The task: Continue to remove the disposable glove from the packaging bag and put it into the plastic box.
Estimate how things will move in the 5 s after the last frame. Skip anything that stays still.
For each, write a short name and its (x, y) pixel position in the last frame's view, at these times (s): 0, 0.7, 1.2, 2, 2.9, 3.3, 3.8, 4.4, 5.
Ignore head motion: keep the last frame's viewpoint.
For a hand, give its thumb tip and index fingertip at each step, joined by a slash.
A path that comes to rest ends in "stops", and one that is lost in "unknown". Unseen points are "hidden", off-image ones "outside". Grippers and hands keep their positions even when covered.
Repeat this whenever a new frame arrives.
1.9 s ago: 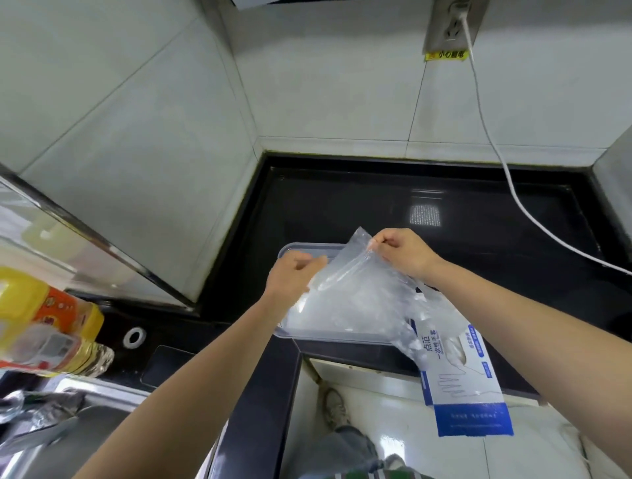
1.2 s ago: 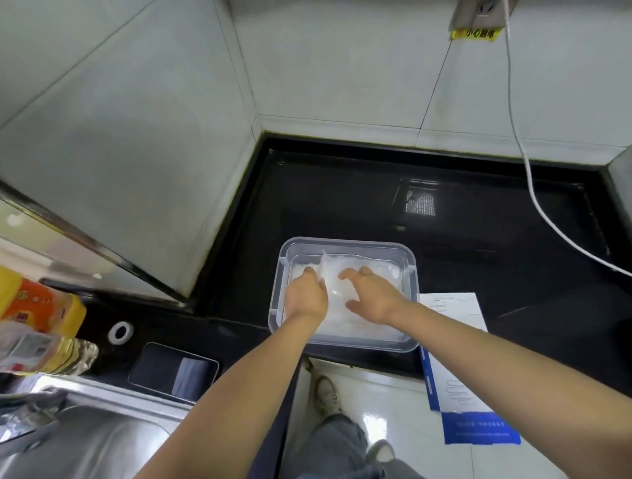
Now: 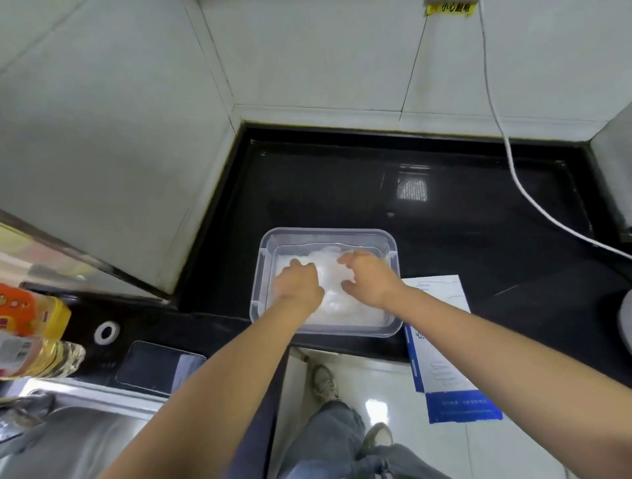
clear disposable plastic glove: hidden hidden hidden (465, 295) (380, 298) (374, 297) (337, 282) (330, 282) (329, 285)
left hand: (321, 280)/(314, 263) (429, 347)/(422, 325) (421, 358)/(426, 314) (445, 312)/(445, 301) (351, 258)/(368, 258) (350, 243)/(343, 260) (298, 256)/(293, 247) (320, 286)/(311, 258) (316, 312)/(309, 268)
right hand: (342, 280)/(337, 255) (431, 333)/(425, 331) (434, 334)/(424, 333) (478, 283)/(486, 284) (384, 266)/(379, 267) (354, 268)/(357, 248) (335, 247)/(330, 233) (340, 296)/(333, 266) (338, 297)/(350, 260)

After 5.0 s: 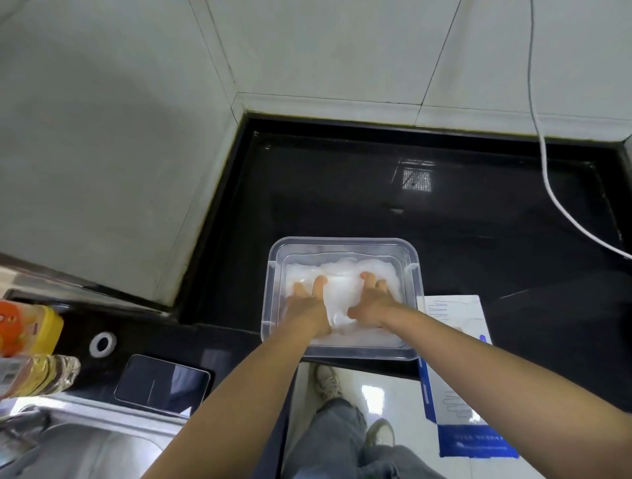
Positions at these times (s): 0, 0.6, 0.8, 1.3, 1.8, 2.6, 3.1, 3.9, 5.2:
clear disposable plastic glove: hidden hidden hidden hidden (486, 326) (457, 322) (403, 301) (373, 293) (339, 295)
blue and white glove packaging bag: (464, 375) (464, 375) (464, 375) (460, 379) (466, 389) (465, 377) stops
left hand: (327, 325)/(319, 276) (402, 283)/(393, 283) (472, 341)/(459, 336) (456, 368)/(441, 321) (463, 375)/(446, 336) (438, 288)/(440, 291) (374, 285)/(376, 287) (331, 263)/(324, 281) (329, 323)/(316, 271)
right hand: (351, 311)/(364, 269) (437, 272)/(429, 279) (463, 333)/(458, 341) (452, 349)/(446, 344) (502, 296)/(502, 298) (483, 285)/(482, 270) (447, 255)/(437, 268) (396, 262)/(404, 244) (349, 332)/(352, 267)

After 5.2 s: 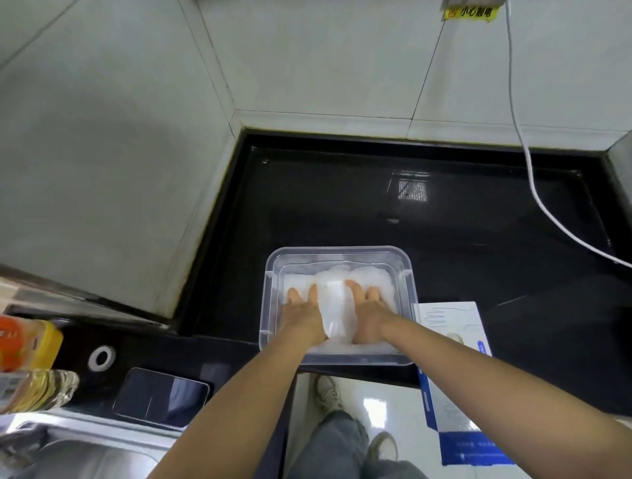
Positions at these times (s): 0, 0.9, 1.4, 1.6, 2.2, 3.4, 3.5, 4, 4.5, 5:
clear disposable plastic glove: hidden hidden (461, 356) (474, 338) (509, 358) (400, 295) (395, 295) (362, 288) (346, 301) (351, 304)
left hand: (327, 331)/(313, 281) (460, 378)/(449, 348) (450, 375)/(439, 328) (454, 375)/(440, 325) (487, 328)/(478, 320) (374, 276)/(379, 277) (390, 282)/(384, 284) (338, 276)/(339, 284) (298, 265)/(314, 283) (300, 282)/(295, 272)
right hand: (347, 340)/(349, 276) (456, 370)/(446, 356) (457, 334)/(454, 342) (495, 299)/(493, 300) (494, 312)/(490, 306) (410, 300)/(403, 284) (401, 302)/(397, 288) (379, 301)/(390, 289) (367, 262)/(369, 266) (350, 274)/(342, 266)

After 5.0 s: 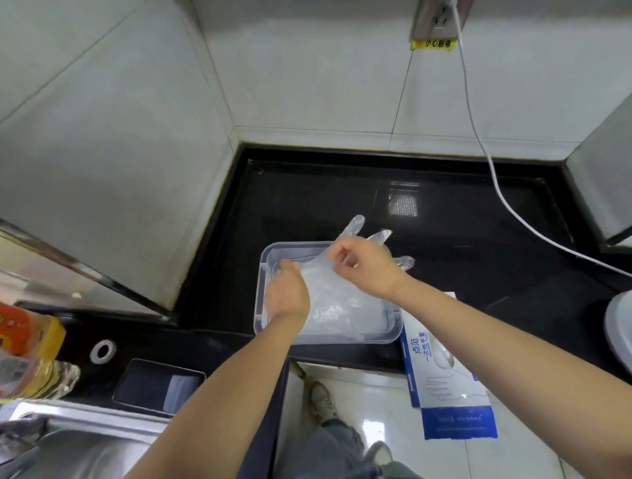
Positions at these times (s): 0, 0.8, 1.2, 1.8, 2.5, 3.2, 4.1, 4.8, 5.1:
clear disposable plastic glove: (338, 291) (326, 299) (326, 296) hidden hidden hidden hidden hidden hidden
clear disposable plastic glove: hidden hidden hidden hidden (443, 326) (430, 283) (410, 282) (366, 305) (341, 293)
left hand: (292, 273)/(287, 266) (319, 325)/(303, 277) (312, 304)/(305, 282) (442, 352)/(441, 339) (425, 375)/(422, 335) (380, 239)/(409, 265) (372, 281)/(366, 288) (325, 267)/(327, 277) (297, 270)/(292, 269)
right hand: (336, 261)/(329, 254) (335, 326)/(332, 273) (335, 308)/(335, 276) (437, 346)/(429, 339) (449, 305)/(451, 309) (440, 287)/(445, 285) (431, 249)/(439, 255) (382, 278)/(394, 264) (346, 262)/(339, 254)

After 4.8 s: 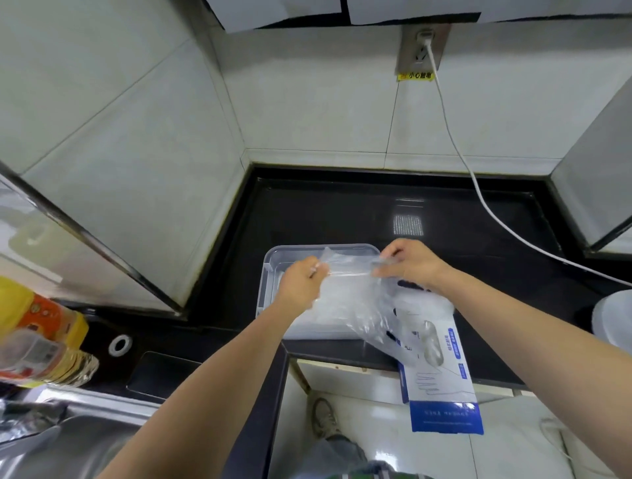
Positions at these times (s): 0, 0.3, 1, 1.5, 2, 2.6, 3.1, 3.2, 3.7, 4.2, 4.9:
clear disposable plastic glove: (357, 299) (335, 289) (324, 298) (327, 295) hidden hidden hidden hidden hidden hidden hidden
clear disposable plastic glove: hidden hidden hidden hidden hidden hidden (436, 301) (439, 306) (413, 313) (360, 285) (342, 274)
left hand: (320, 264)/(322, 274) (296, 269)/(292, 269) (318, 321)/(307, 279) (319, 286)/(314, 279) (442, 340)/(440, 337) (426, 356)/(418, 328) (422, 347)/(415, 313) (421, 334)/(415, 313) (393, 269)/(385, 272) (336, 258)/(346, 255) (303, 244)/(310, 254)
right hand: (372, 275)/(382, 262) (339, 260)/(333, 253) (337, 323)/(329, 279) (332, 288)/(324, 273) (432, 337)/(427, 340) (421, 339)/(420, 335) (463, 282)/(458, 282) (463, 284)/(458, 284) (423, 294)/(426, 291) (356, 241)/(344, 265) (363, 238)/(373, 252)

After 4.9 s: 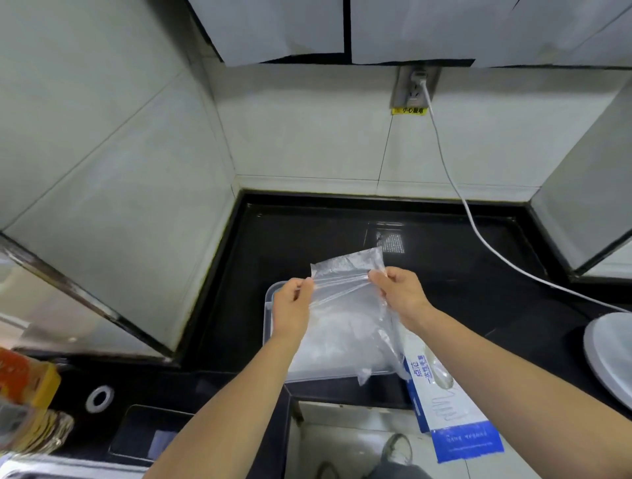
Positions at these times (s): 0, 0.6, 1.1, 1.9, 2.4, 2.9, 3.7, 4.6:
clear disposable plastic glove: (350, 311) (347, 327) (325, 331) (327, 336) hidden hidden hidden hidden
clear disposable plastic glove: hidden hidden hidden hidden hidden hidden (442, 351) (431, 336)
left hand: (308, 281)/(314, 290) (316, 296)/(316, 309) (297, 317)/(294, 288) (323, 362)/(305, 315) (362, 305)/(362, 309) (450, 348)/(440, 346) (431, 379)/(420, 334) (402, 299)/(399, 301)
right hand: (369, 273)/(381, 289) (362, 283)/(362, 272) (330, 335)/(321, 310) (343, 356)/(331, 317) (388, 293)/(389, 303) (432, 366)/(427, 354) (452, 328)/(453, 333) (424, 308)/(425, 308)

